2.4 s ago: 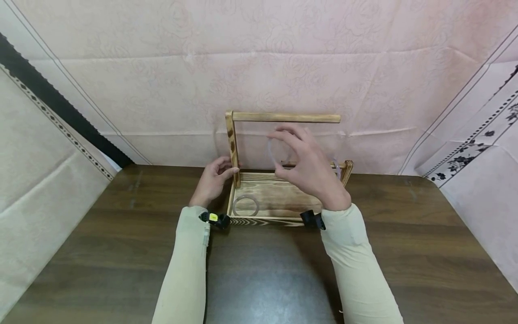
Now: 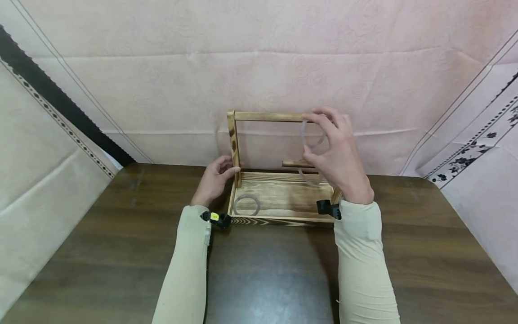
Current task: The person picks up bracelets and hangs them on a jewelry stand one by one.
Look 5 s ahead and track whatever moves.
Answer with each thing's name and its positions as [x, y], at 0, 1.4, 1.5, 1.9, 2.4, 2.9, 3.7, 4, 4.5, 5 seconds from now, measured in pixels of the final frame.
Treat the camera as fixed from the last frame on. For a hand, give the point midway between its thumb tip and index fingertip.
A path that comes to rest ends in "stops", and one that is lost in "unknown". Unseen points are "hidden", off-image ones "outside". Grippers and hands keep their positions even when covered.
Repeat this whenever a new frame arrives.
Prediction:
translucent pale pink bangle: [314, 133] [336, 131] [336, 131] [337, 131] [336, 129] [330, 128] [328, 127] [327, 127] [323, 128] [321, 128]
right hand: [302, 132] [325, 128] [326, 128] [327, 127] [325, 126] [321, 126] [318, 125] [317, 125] [314, 125] [311, 126]

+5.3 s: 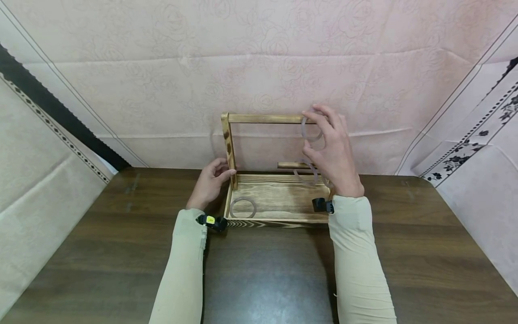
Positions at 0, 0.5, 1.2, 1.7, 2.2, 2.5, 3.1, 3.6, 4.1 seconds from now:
translucent pale pink bangle: [312, 129] [308, 129] [301, 129] [295, 130] [292, 130] [287, 130] [280, 131] [275, 132] [270, 131]
right hand: [303, 127] [298, 128] [292, 130] [287, 130] [283, 130] [279, 132] [272, 133] [266, 134] [262, 133]

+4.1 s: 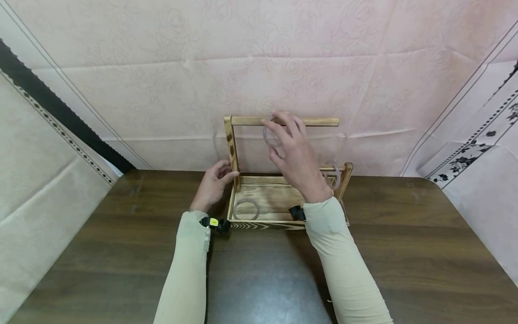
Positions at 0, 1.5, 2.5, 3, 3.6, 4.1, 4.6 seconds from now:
right hand: [265, 135] [261, 140] [258, 165] [251, 173] [239, 183] [235, 190] [236, 198]

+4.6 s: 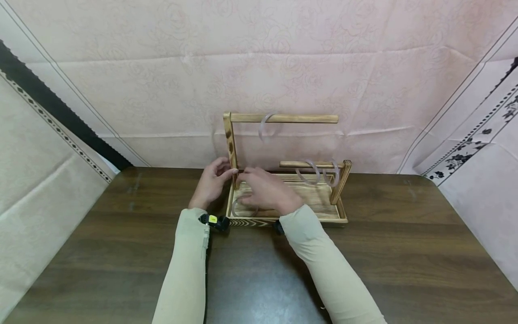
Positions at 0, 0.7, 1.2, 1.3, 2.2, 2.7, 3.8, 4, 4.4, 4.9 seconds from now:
translucent pale pink bangle: [244, 207] [244, 207] [243, 205] [243, 205] [245, 204] [246, 204] [245, 200] [245, 199] [245, 197] [245, 195]
right hand: [235, 195] [235, 203] [234, 206] [234, 206] [239, 210] [239, 208] [239, 203] [239, 201] [239, 199] [238, 196]

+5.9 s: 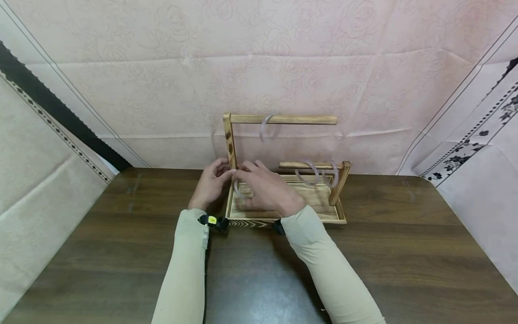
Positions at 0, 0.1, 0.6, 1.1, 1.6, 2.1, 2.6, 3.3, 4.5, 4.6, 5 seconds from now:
translucent pale pink bangle: [245, 189] [245, 188] [247, 182] [249, 180] [251, 177] [254, 175] [258, 172] [265, 167] [279, 158] [280, 158] [284, 155]
right hand: [234, 193] [234, 192] [240, 185] [241, 182] [243, 181] [246, 180] [251, 175] [257, 169] [269, 159] [270, 158] [273, 155]

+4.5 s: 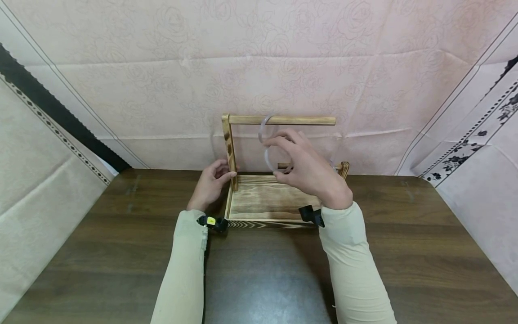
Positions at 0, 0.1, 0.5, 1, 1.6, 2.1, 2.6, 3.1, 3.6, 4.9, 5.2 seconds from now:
translucent pale pink bangle: [278, 159] [279, 158] [282, 156] [290, 151] [298, 148] [303, 145] [309, 145] [314, 143] [321, 142] [331, 133] [329, 130]
right hand: [268, 160] [269, 159] [272, 156] [278, 152] [288, 149] [293, 146] [298, 145] [303, 144] [310, 142] [322, 132] [321, 129]

